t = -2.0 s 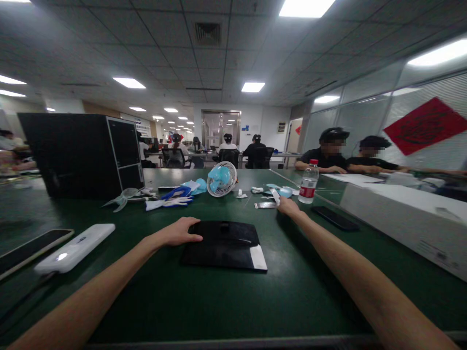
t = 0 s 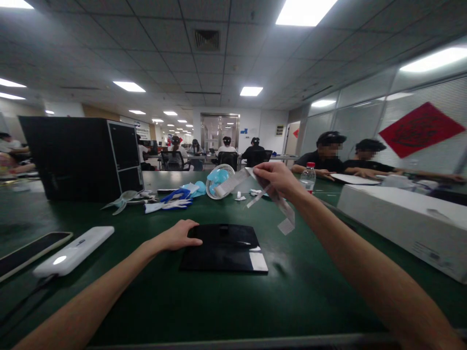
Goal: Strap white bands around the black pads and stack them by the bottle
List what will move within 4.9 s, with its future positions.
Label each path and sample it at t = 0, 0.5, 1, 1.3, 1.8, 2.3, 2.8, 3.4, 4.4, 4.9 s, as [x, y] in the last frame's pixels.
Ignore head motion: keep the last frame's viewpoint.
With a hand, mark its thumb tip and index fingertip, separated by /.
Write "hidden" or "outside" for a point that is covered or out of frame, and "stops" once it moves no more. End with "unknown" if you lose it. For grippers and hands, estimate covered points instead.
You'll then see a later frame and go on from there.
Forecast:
white branched band: [255, 180] [233, 223] [222, 226] [223, 230] [222, 251] [221, 251] [221, 251] [221, 251] [221, 251] [294, 224]
left hand: [202, 242]/[200, 225] [204, 209]/[205, 220] [200, 219]/[198, 226] [200, 225]/[198, 232] [201, 250]/[195, 257] [199, 251]/[195, 255] [201, 255]/[220, 255] [204, 254]/[220, 256] [204, 253]/[211, 259] [187, 228]/[192, 229]
right hand: [253, 171]/[251, 173] [218, 215]/[217, 218] [233, 219]/[231, 220] [252, 233]/[257, 238] [250, 248]/[252, 251] [249, 252]/[252, 251] [244, 250]/[242, 251] [233, 290]/[217, 275] [258, 259]/[256, 266] [234, 236]/[226, 225]

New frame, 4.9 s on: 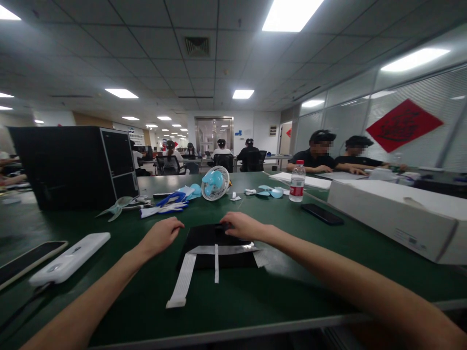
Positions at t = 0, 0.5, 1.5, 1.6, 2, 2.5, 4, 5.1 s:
black rectangular pad: [218, 246] [242, 232] [305, 224] [306, 223] [306, 223] [306, 223] [306, 223] hidden
white branched band: [217, 250] [217, 250] [217, 250] [217, 250] [287, 219] [287, 220] [260, 190] [259, 198]
left hand: [182, 229]/[186, 229] [172, 226]/[174, 225] [180, 234]/[181, 233] [181, 235]/[182, 233] [182, 236]/[184, 233] stops
right hand: [227, 233]/[220, 224] [243, 216]/[243, 214] [301, 214]/[314, 223] [302, 222]/[315, 231] [305, 234]/[317, 239] [307, 238]/[311, 236] [267, 195]/[266, 196] unknown

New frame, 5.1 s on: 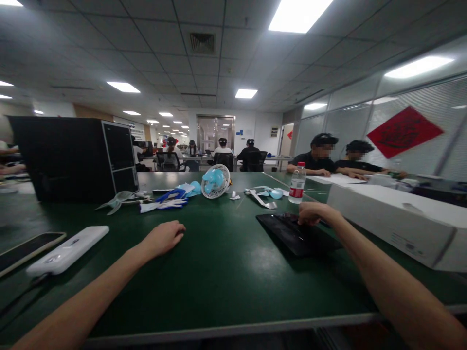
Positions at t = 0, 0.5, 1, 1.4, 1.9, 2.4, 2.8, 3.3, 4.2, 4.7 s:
black rectangular pad: hidden [231, 243] [214, 245] [214, 245] stops
white branched band: [260, 196] [260, 196] [260, 196] [260, 196] [260, 196] [260, 196] [261, 195] [261, 177] [209, 221] [210, 247]
left hand: [183, 235]/[185, 233] [189, 233]/[188, 228] [197, 238]/[195, 224] [197, 239]/[195, 224] [197, 239]/[196, 224] [197, 239]/[196, 224] [197, 238]/[196, 224] [196, 231]/[195, 219] [189, 218]/[182, 231] [192, 245]/[180, 255]

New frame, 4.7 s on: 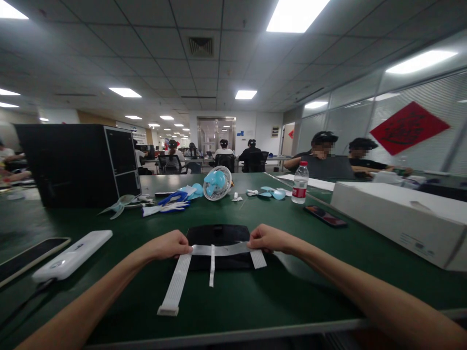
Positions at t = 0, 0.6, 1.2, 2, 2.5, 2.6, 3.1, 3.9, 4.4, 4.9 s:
left hand: [195, 248]/[183, 258] [192, 250]/[184, 256] [194, 253]/[214, 252] [194, 253]/[214, 253] [195, 253]/[213, 253] [196, 253]/[214, 253] [199, 254]/[212, 257] [196, 254]/[196, 256] [188, 231]/[189, 234] [177, 228]/[178, 228]
right hand: [248, 245]/[253, 250] [247, 247]/[251, 251] [241, 245]/[236, 247] [224, 281]/[206, 274] [223, 262]/[206, 257] [225, 262]/[207, 257] [223, 266]/[210, 259] [256, 260]/[246, 258] [233, 240]/[227, 231] [220, 232]/[221, 228]

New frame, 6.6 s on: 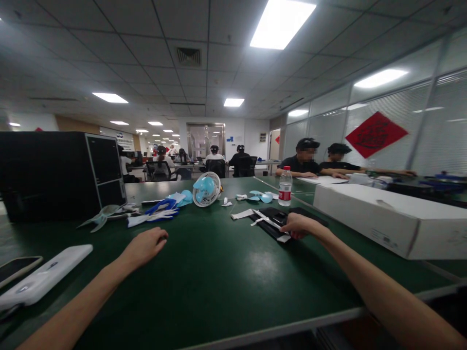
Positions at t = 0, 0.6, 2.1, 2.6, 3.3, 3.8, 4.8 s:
black rectangular pad: [285, 224] [285, 224] [280, 223] [281, 208] [215, 251] [205, 249] [207, 248]
white branched band: [263, 218] [262, 212] [240, 203] [240, 203] [240, 203] [240, 203] [244, 191]
left hand: [167, 241]/[168, 239] [166, 241]/[168, 239] [170, 244]/[171, 242] [169, 245]/[172, 242] [177, 243]/[177, 236] [192, 245]/[191, 229] [192, 245]/[190, 229]
right hand: [279, 230]/[290, 234] [277, 217]/[281, 220] [279, 215]/[280, 212] [286, 198]/[289, 197] [217, 234]/[216, 232] [217, 219]/[219, 215] [256, 195]/[256, 197]

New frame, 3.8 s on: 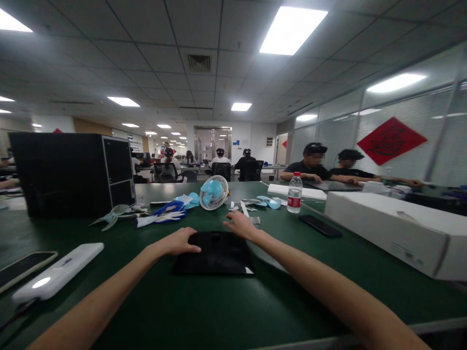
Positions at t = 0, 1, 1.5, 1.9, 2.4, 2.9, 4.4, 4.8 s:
white branched band: [247, 207] [253, 196] [241, 197] [234, 199] [211, 210] [211, 216] [212, 256] [212, 257]
left hand: [201, 249]/[199, 232] [201, 249]/[198, 232] [200, 249]/[196, 232] [197, 239]/[193, 227] [190, 208]/[192, 214] [192, 213]/[190, 220] [195, 257]/[201, 254] [195, 257]/[211, 258]
right hand: [226, 223]/[228, 219] [265, 200]/[265, 203] [260, 206]/[260, 213] [254, 210]/[258, 217] [245, 220]/[247, 226] [245, 221]/[245, 225] [242, 254]/[244, 251] [222, 263]/[215, 260]

